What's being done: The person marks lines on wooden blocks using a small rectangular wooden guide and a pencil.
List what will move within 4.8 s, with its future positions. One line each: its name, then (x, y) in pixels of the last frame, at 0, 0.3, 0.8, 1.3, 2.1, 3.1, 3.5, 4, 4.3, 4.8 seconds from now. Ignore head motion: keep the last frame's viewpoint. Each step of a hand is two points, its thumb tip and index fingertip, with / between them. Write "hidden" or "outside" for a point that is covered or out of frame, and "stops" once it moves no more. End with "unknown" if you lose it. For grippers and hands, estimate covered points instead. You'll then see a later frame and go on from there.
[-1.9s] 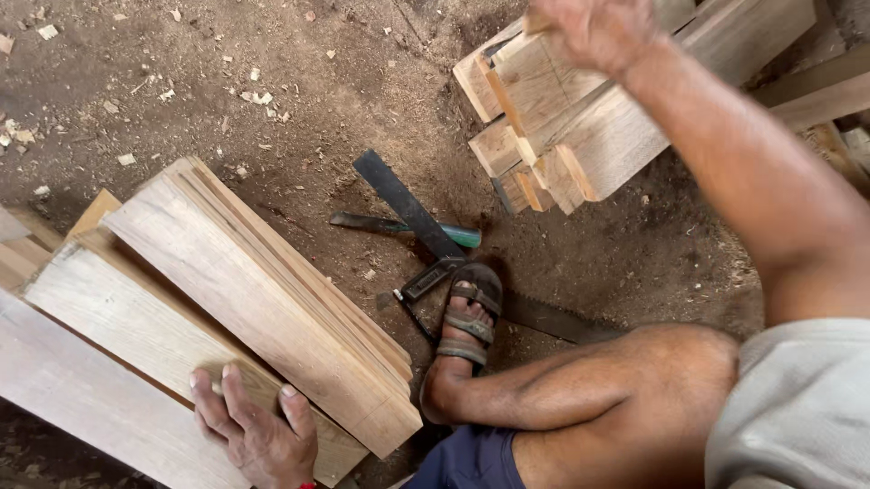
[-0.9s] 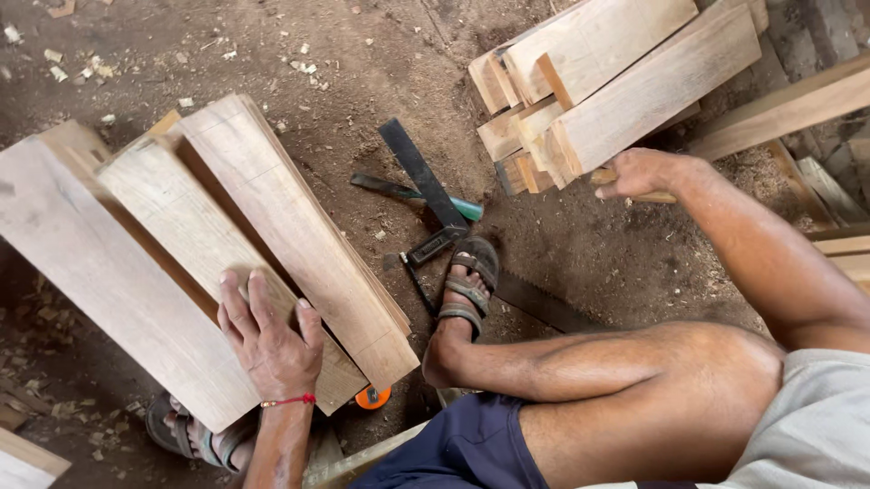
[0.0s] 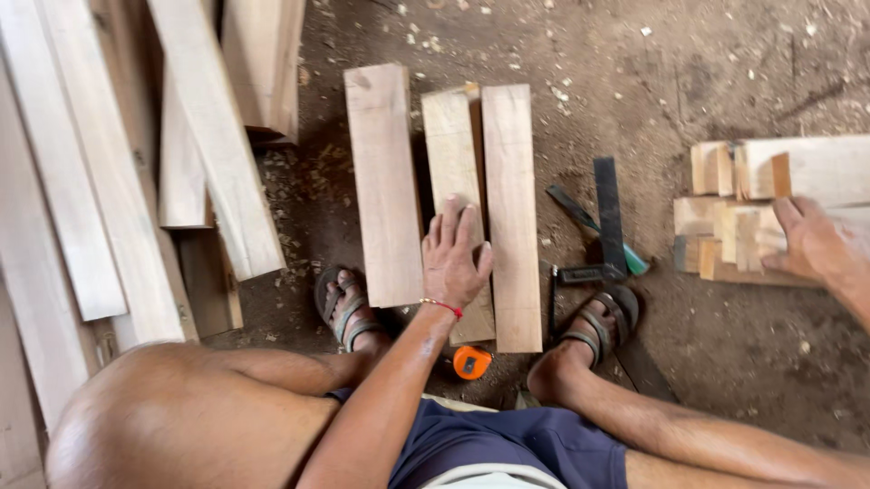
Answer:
small wooden marking guide: hidden hidden (575, 189) (528, 213) (538, 200) (594, 177) (541, 92) (499, 114) (512, 56) (512, 51)
short pinkish plank with a dark edge: (383, 183) (383, 183) (392, 182) (390, 174) (403, 165) (476, 197) (486, 220) stops
left hand: (485, 246)/(468, 204) (487, 244)/(472, 203) (417, 185)/(348, 157) (396, 175)/(354, 176) (383, 157)/(393, 163) (469, 212)/(456, 194) (505, 229)/(471, 176) (491, 204)/(476, 145) (492, 210)/(477, 150) (498, 204)/(481, 156)
right hand: (760, 261)/(777, 195) (760, 264)/(782, 223) (571, 216)/(577, 190) (512, 199)/(519, 189) (547, 175)/(534, 179) (607, 168)/(593, 169) (550, 115)/(546, 92) (505, 123)/(520, 104) (519, 66)/(528, 67) (514, 65)/(525, 57)

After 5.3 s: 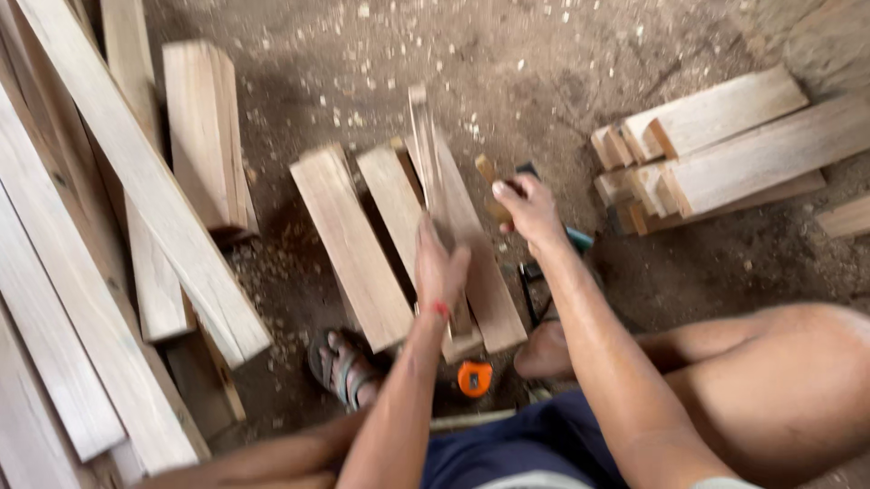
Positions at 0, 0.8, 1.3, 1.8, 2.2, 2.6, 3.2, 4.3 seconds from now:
small wooden marking guide: (493, 187) (441, 275) (440, 279) (491, 234) (484, 226) (476, 227) (514, 140) (441, 158)
short pinkish plank with a dark edge: (438, 211) (434, 185) (431, 183) (415, 184) (410, 188) (374, 174) (434, 268) (443, 291)
left hand: (465, 244)/(420, 207) (466, 286)/(436, 253) (472, 287)/(432, 252) (463, 283)/(435, 263) (458, 274)/(476, 289) (425, 239)/(424, 238) (444, 250)/(423, 234) (452, 248)/(427, 204)
right hand: (495, 184)/(497, 186) (443, 284)/(456, 268) (445, 289)/(455, 264) (463, 239)/(484, 239) (461, 250)/(462, 236) (476, 228)/(477, 212) (516, 166)/(525, 153) (446, 167)/(451, 158)

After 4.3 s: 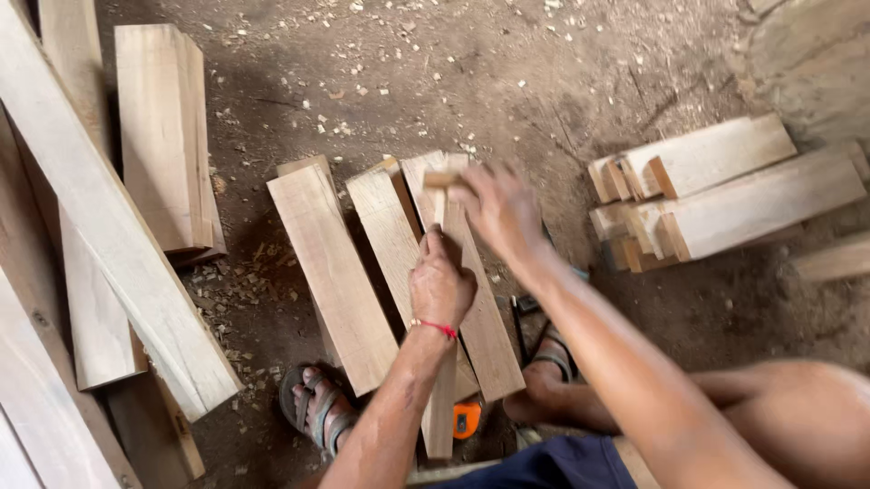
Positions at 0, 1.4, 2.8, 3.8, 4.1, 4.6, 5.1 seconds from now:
small wooden marking guide: (446, 179) (439, 270) (465, 268) (659, 204) (660, 195) (695, 197) (736, 199)
short pinkish plank with a dark edge: (439, 319) (423, 209) (444, 211) (727, 141) (693, 147) (699, 174) (699, 174)
left hand: (450, 273)/(426, 226) (465, 310)/(439, 275) (432, 301)/(430, 299) (469, 286)/(452, 253) (451, 287)/(438, 257) (470, 291)/(457, 261) (387, 295)/(307, 295)
right hand: (450, 190)/(456, 179) (453, 284)/(462, 266) (489, 244)/(445, 220) (670, 198)/(649, 150) (655, 209)/(655, 155) unknown

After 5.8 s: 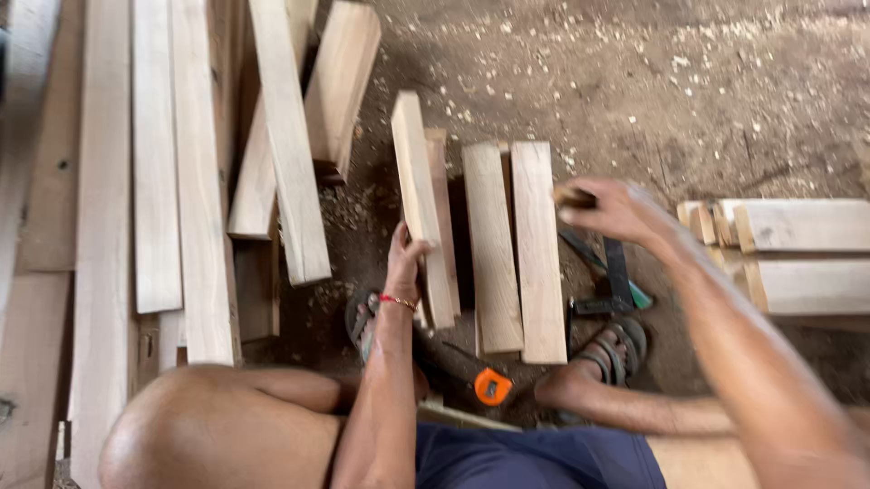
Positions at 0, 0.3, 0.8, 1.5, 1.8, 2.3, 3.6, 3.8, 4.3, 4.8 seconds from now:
small wooden marking guide: (574, 198) (527, 223) (559, 238) (508, 267) (501, 271) (519, 279) (532, 186) (534, 171) (537, 147) (538, 158)
short pale wooden plank: (423, 211) (419, 190) (493, 216) (463, 208) (455, 217) (501, 260) (507, 303) (510, 296) (510, 282) (511, 295)
left hand: (430, 245)/(405, 216) (412, 232)/(449, 208) (453, 243)/(501, 233) (463, 215)/(494, 219) (450, 238)/(468, 245) (514, 252)/(505, 217) (534, 239)/(518, 206) (533, 240)/(514, 196) (528, 240)/(512, 191) (530, 246)/(515, 197)
right hand: (559, 218)/(556, 197) (496, 219)/(502, 223) (531, 249)/(520, 229) (492, 273)/(510, 246) (480, 281)/(504, 253) (496, 293)/(523, 264) (537, 198)/(554, 183) (536, 178)/(555, 166) (538, 156)/(558, 146) (536, 167)/(557, 162)

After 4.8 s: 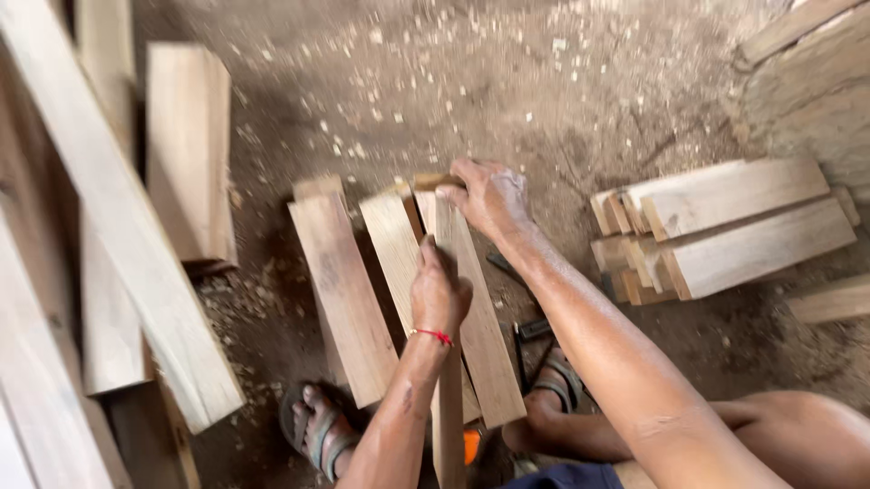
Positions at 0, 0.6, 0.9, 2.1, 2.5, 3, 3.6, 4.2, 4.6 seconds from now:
small wooden marking guide: (436, 181) (501, 225) (476, 254) (442, 272) (495, 265) (507, 288) (561, 272) (462, 200) (453, 193)
short pale wooden plank: (447, 337) (444, 258) (444, 182) (444, 203) (439, 188) (435, 215) (410, 276) (446, 329) (445, 329)
left hand: (453, 276)/(423, 229) (464, 278)/(424, 231) (474, 304)/(422, 244) (461, 322)/(430, 274) (475, 312)/(448, 287) (489, 318)/(521, 364) (463, 289)/(445, 263) (471, 279)/(434, 235) (456, 291)/(431, 240)
right hand: (436, 192)/(458, 179) (502, 223)/(506, 224) (481, 263)/(486, 252) (447, 287)/(463, 270) (465, 281)/(483, 276) (489, 312)/(500, 299) (552, 291)/(560, 264) (471, 212)/(474, 193) (456, 203)/(469, 189)

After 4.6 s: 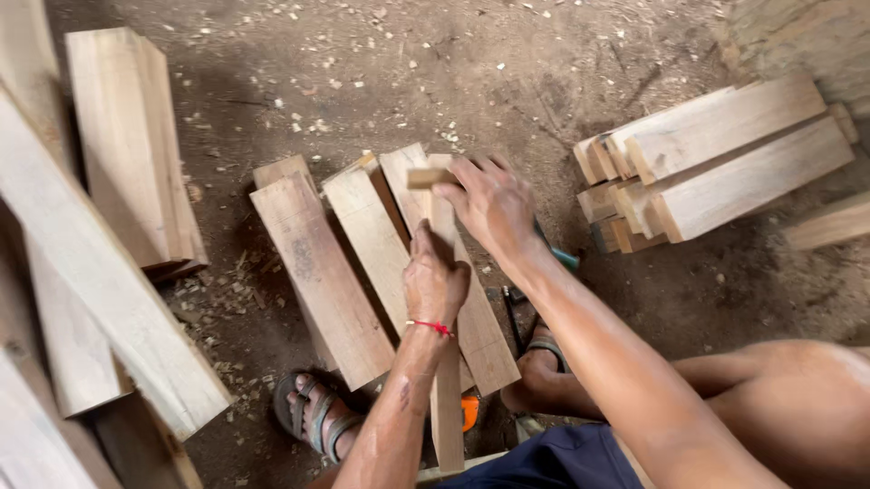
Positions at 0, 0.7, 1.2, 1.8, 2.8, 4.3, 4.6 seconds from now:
small wooden marking guide: (432, 178) (425, 168) (487, 183) (420, 275) (421, 264) (751, 349) (721, 324)
short pale wooden plank: (444, 315) (441, 324) (438, 226) (419, 183) (425, 204) (645, 139) (657, 138)
left hand: (450, 276)/(418, 228) (454, 281)/(413, 232) (466, 245)/(414, 204) (444, 308)/(416, 264) (449, 328)/(413, 279) (590, 169)/(566, 158) (613, 165)/(587, 161)
right hand: (436, 187)/(448, 171) (430, 174)/(443, 163) (496, 179)/(494, 181) (430, 285)/(446, 267) (425, 276)/(443, 256) (752, 335)/(732, 299) (720, 309)/(692, 273)

